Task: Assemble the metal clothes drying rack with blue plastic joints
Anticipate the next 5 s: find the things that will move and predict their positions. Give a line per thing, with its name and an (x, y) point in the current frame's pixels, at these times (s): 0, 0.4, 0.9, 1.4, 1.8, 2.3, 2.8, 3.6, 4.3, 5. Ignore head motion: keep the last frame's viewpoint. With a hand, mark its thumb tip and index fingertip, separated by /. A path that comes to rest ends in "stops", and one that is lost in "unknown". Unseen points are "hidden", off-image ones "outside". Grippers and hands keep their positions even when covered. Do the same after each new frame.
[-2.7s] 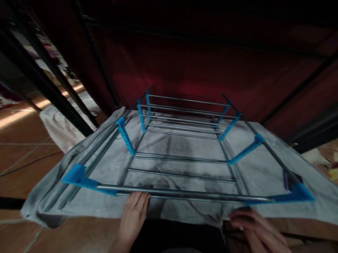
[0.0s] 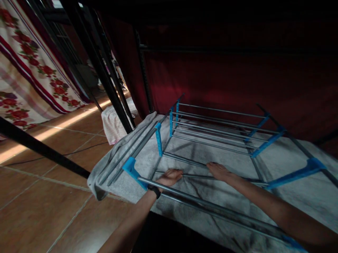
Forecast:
thin metal rod: (203, 181) (203, 179) (202, 177) (197, 179) (194, 178) (195, 178) (195, 178) (202, 182) (198, 179) (197, 179)
right hand: (211, 171)/(206, 168) (209, 171)/(206, 169) (210, 171)/(207, 169) (210, 168)/(208, 168) (204, 174)/(203, 174) (205, 168)/(205, 167) (206, 168)/(205, 168) (193, 166)/(192, 167) (190, 165)/(191, 167) (190, 163)/(191, 164)

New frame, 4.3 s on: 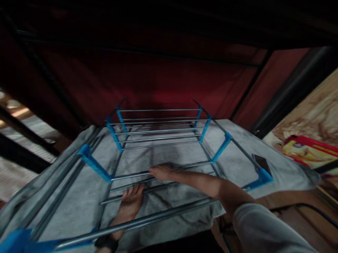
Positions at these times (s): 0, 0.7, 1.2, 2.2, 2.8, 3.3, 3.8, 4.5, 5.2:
thin metal rod: (163, 186) (162, 186) (163, 185) (161, 186) (167, 188) (169, 186) stops
left hand: (138, 194)/(145, 190) (140, 193)/(144, 189) (140, 192)/(144, 189) (140, 192)/(143, 189) (140, 196)/(147, 192) (121, 193)/(124, 189) (114, 178)/(112, 172) (107, 177)/(109, 173) (111, 177)/(110, 171)
right hand: (151, 175)/(153, 176) (150, 174)/(153, 174) (143, 175)/(147, 175) (146, 178)/(150, 176) (149, 174)/(152, 174) (151, 172)/(153, 172) (152, 172)/(154, 173) stops

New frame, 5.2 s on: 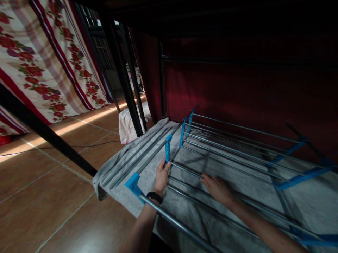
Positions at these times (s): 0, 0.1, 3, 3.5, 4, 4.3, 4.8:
right hand: (202, 181)/(202, 182) (202, 180)/(202, 182) (203, 180)/(206, 177) (204, 180)/(206, 179) (206, 190)/(202, 187) (208, 209)/(205, 207) (201, 206)/(202, 205)

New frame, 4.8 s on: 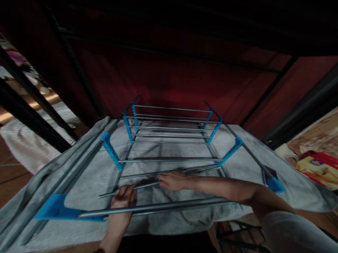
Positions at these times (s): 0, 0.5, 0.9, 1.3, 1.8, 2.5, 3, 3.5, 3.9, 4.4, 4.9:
thin metal rod: (168, 181) (172, 169) (171, 167) (172, 166) (172, 165) (175, 162) (170, 158) (171, 156) stops
left hand: (135, 193)/(137, 186) (141, 182)/(141, 175) (139, 178)/(139, 171) (140, 175)/(141, 168) (140, 174)/(142, 168) (142, 170)/(144, 163) (134, 181)/(140, 167) (41, 239)/(51, 234) (106, 163)/(112, 157) (117, 157)/(119, 155) (119, 156)/(119, 156)
right hand: (160, 185)/(161, 184) (167, 174)/(169, 172) (168, 171)/(170, 169) (169, 169)/(171, 168) (169, 169)/(171, 167) (161, 169)/(157, 165) (150, 160)/(144, 160) (146, 160)/(143, 158) (146, 160)/(142, 157) (147, 159)/(143, 155) (147, 158)/(145, 157)

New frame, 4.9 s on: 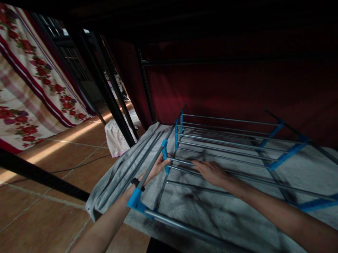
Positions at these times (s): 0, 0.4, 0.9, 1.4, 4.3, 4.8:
metal rack with blue plastic joints: (217, 165) (217, 166) (219, 168) (222, 167) stops
thin metal rod: (224, 171) (225, 172) (225, 169) (231, 172) stops
right hand: (195, 168)/(191, 166) (194, 167)/(193, 167) (199, 169)/(198, 162) (204, 169)/(206, 168) outside/(327, 192) (333, 206)/(327, 188)

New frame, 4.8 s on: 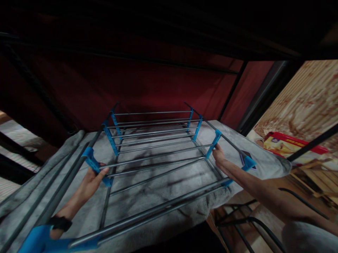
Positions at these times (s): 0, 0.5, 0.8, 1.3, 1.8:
left hand: (109, 167)/(104, 168) (94, 188)/(89, 179) (90, 210)/(89, 206) (89, 215)/(91, 210) (93, 213)/(93, 210)
right hand: (212, 149)/(210, 142) (196, 166)/(193, 165) (176, 173)/(169, 173) (167, 179)/(162, 178) (160, 181)/(160, 181)

